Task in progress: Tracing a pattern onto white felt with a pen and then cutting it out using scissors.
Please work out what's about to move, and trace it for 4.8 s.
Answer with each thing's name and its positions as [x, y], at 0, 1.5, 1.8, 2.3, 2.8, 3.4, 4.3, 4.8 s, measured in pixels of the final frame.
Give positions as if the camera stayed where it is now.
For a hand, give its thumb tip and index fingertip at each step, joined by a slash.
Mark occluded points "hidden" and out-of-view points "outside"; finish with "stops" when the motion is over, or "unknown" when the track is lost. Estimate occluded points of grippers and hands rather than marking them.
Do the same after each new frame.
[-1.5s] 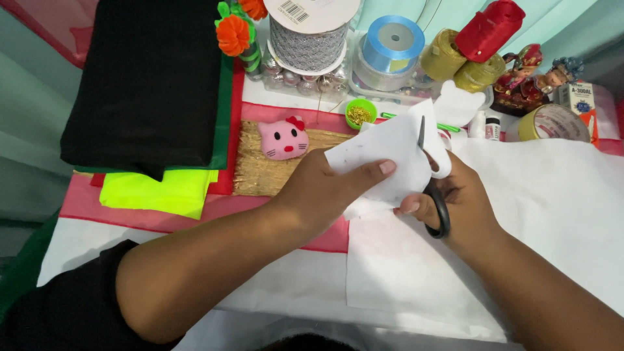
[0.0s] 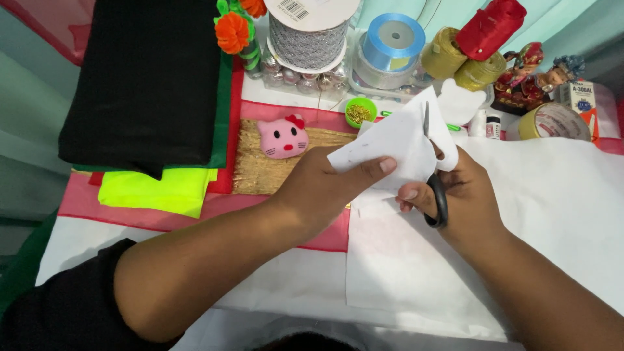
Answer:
black-handled scissors: [432, 174] [433, 166] [430, 164] [426, 161] [417, 154] [472, 142] [416, 174] [415, 174]
white felt piece with traced pattern: [388, 153] [382, 154] [379, 152] [372, 141] [355, 118] [379, 153] [358, 123] [364, 128]
left hand: [391, 161]/[395, 173] [383, 151]/[391, 148] [383, 149]/[393, 151] [371, 128]/[382, 137] [346, 105]/[360, 100] [385, 154]/[381, 111] [376, 142]/[379, 135] [381, 148]/[382, 137]
right hand: [402, 188]/[407, 159] [408, 183]/[414, 154] [404, 181]/[413, 160] [400, 180]/[418, 172] [388, 171]/[405, 162] [427, 158]/[454, 143] [397, 202]/[397, 168] [397, 208]/[390, 171]

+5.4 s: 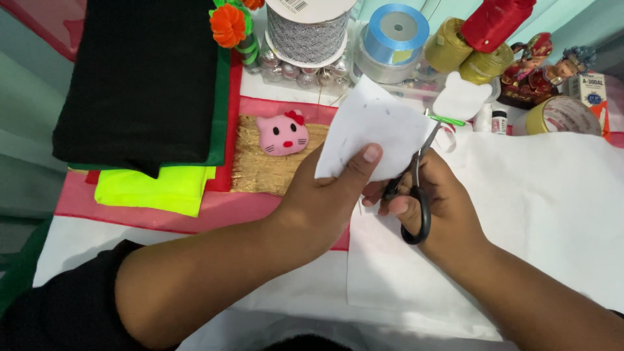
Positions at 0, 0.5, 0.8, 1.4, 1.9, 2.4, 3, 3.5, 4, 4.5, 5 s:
black-handled scissors: [415, 172] [420, 174] [418, 170] [426, 167] [430, 165] [429, 163] [428, 163] [421, 166] [414, 171] [406, 177] [394, 184]
white felt piece with traced pattern: [374, 132] [373, 132] [377, 136] [383, 141] [386, 143] [384, 140] [373, 120] [365, 108] [357, 98] [349, 92] [344, 91]
left hand: [376, 146]/[374, 172] [376, 145]/[374, 171] [379, 148]/[379, 177] [388, 158]/[389, 190] [390, 158]/[392, 188] [389, 155]/[399, 187] [373, 139]/[376, 138] [361, 121]/[369, 148] [350, 108]/[367, 97] [344, 97]/[364, 91] [337, 90]/[354, 100]
right hand: [400, 205]/[392, 185] [402, 202]/[402, 191] [402, 201]/[401, 191] [408, 194]/[398, 169] [409, 187]/[408, 171] [406, 180]/[415, 173] [398, 180]/[407, 168] [390, 187]/[403, 173] [387, 191]/[399, 177] [378, 200]/[393, 186] [367, 212]/[383, 196]

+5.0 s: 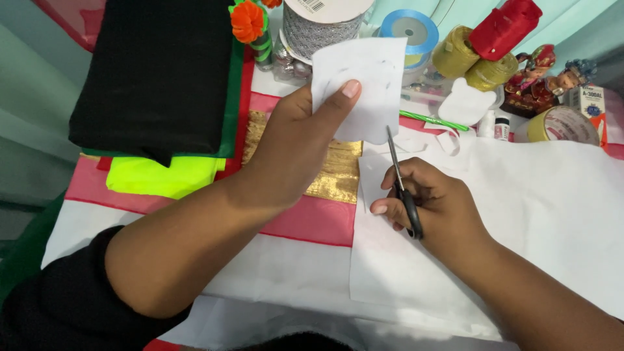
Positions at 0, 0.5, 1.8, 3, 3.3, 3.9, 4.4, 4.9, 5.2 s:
black-handled scissors: [400, 181] [398, 182] [404, 182] [412, 180] [408, 182] [408, 179] [414, 177] stops
white felt piece with traced pattern: [359, 88] [363, 90] [377, 113] [377, 119] stops
left hand: [353, 86]/[368, 97] [372, 105]/[370, 94] [380, 156]/[383, 127] [392, 142]/[378, 106] [390, 154]/[373, 108] [390, 151]/[371, 95] [390, 151]/[379, 122] [391, 152]/[383, 131] [393, 150]/[384, 132]
right hand: [372, 207]/[389, 193] [371, 208]/[387, 194] [380, 206]/[392, 190] [390, 205]/[392, 184] [388, 207]/[390, 187] [389, 207]/[392, 184] [392, 205]/[393, 183] stops

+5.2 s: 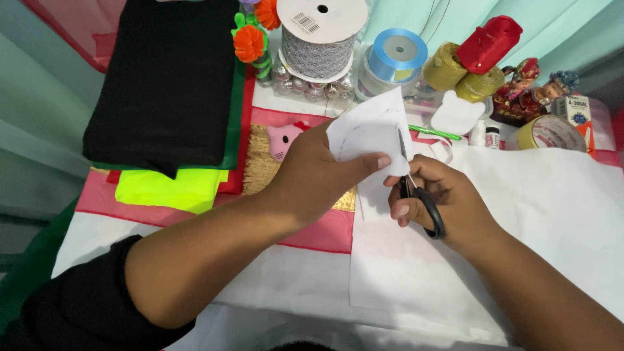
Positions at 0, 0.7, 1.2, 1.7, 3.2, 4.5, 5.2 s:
white felt piece with traced pattern: [371, 133] [367, 131] [366, 129] [366, 130] [372, 158] [390, 170] [388, 169]
left hand: [385, 159]/[377, 142] [384, 159]/[374, 142] [386, 158]/[375, 141] [387, 157]/[375, 142] [382, 150]/[375, 131] [385, 160]/[390, 163] [383, 161]/[386, 167]
right hand: [390, 208]/[391, 189] [389, 206]/[392, 185] [387, 203]/[388, 182] [386, 202]/[391, 184] [391, 208]/[392, 192] [390, 202]/[398, 173] [390, 200]/[400, 185]

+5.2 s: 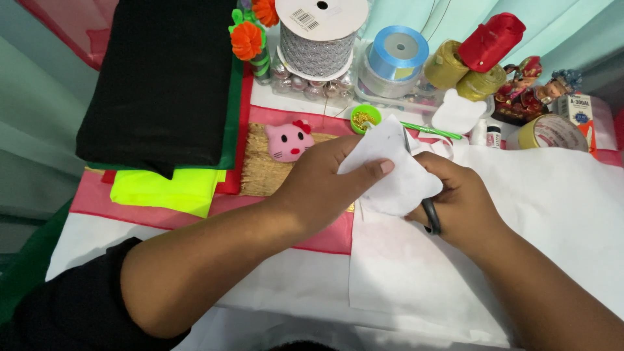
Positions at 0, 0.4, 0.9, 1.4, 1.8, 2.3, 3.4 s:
black-handled scissors: [418, 181] [418, 179] [417, 177] [438, 164] [424, 179] [414, 187] [408, 198]
white felt piece with traced pattern: [389, 170] [387, 166] [387, 165] [375, 157] [367, 146] [360, 146] [378, 166]
left hand: [384, 162]/[386, 168] [382, 160]/[385, 161] [381, 160]/[384, 160] [378, 156]/[381, 146] [370, 137]/[371, 130] [355, 134]/[370, 121] [371, 141]/[383, 142]
right hand: [391, 201]/[401, 186] [400, 199]/[402, 188] [394, 195]/[398, 185] [411, 180]/[417, 165] [397, 202]/[404, 180] [391, 211]/[398, 189] [382, 215]/[391, 205]

